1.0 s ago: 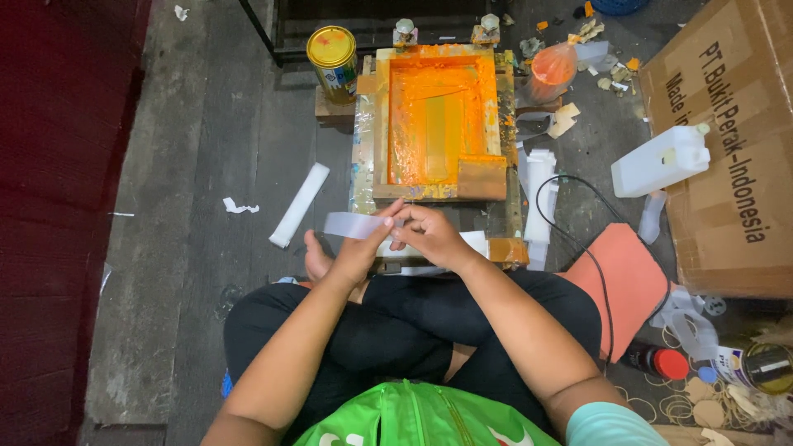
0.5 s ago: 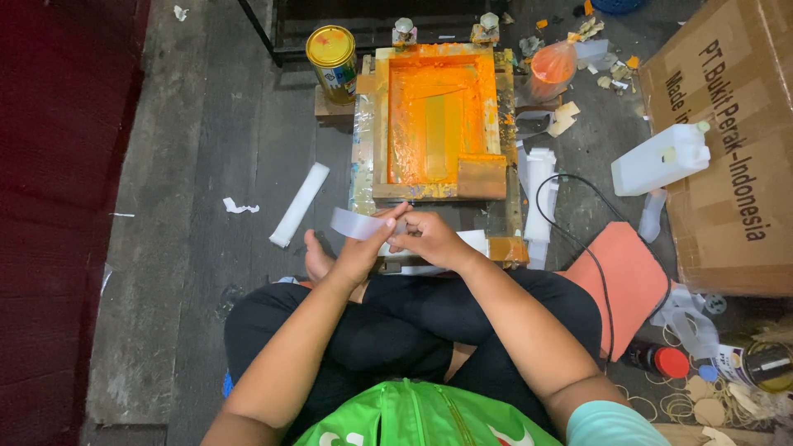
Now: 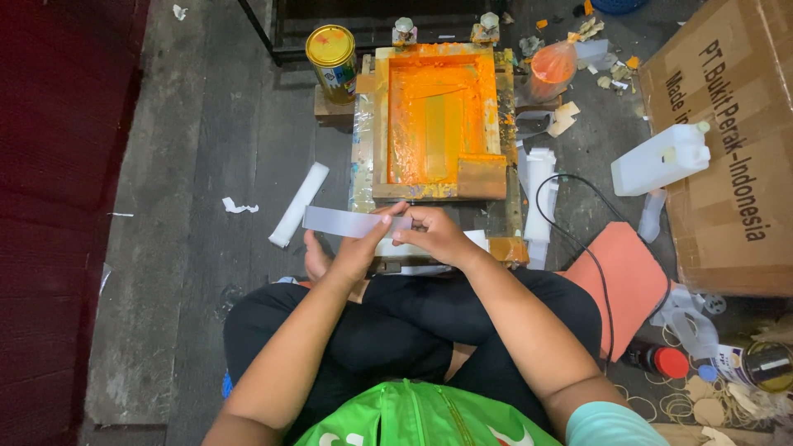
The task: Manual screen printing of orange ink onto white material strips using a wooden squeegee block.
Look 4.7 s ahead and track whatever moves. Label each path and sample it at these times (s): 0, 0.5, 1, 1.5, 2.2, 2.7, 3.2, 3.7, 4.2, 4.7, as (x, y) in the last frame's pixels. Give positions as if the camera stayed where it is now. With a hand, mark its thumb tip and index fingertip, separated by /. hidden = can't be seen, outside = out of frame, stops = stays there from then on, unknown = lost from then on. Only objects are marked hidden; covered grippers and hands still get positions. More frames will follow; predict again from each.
translucent white strip: (349, 223) (354, 222) (373, 215) (422, 193) (418, 184) (388, 177) (336, 187) (299, 190) (299, 195) (312, 193)
left hand: (390, 218)/(401, 202) (386, 212)/(400, 200) (400, 190)/(383, 198) (379, 207)/(389, 205) (357, 199)/(361, 194) (338, 202)/(334, 193) (279, 215)/(283, 212) (277, 217)/(280, 218) (282, 229)/(276, 223) (296, 232)/(285, 221)
right hand: (392, 232)/(397, 236) (404, 226)/(410, 228) (433, 206)/(439, 209) (479, 176)/(480, 182) (478, 174)/(482, 177) (439, 190)/(447, 187) (395, 185)/(394, 179) (321, 166)/(313, 158) (318, 165)/(314, 159) (332, 169)/(329, 160)

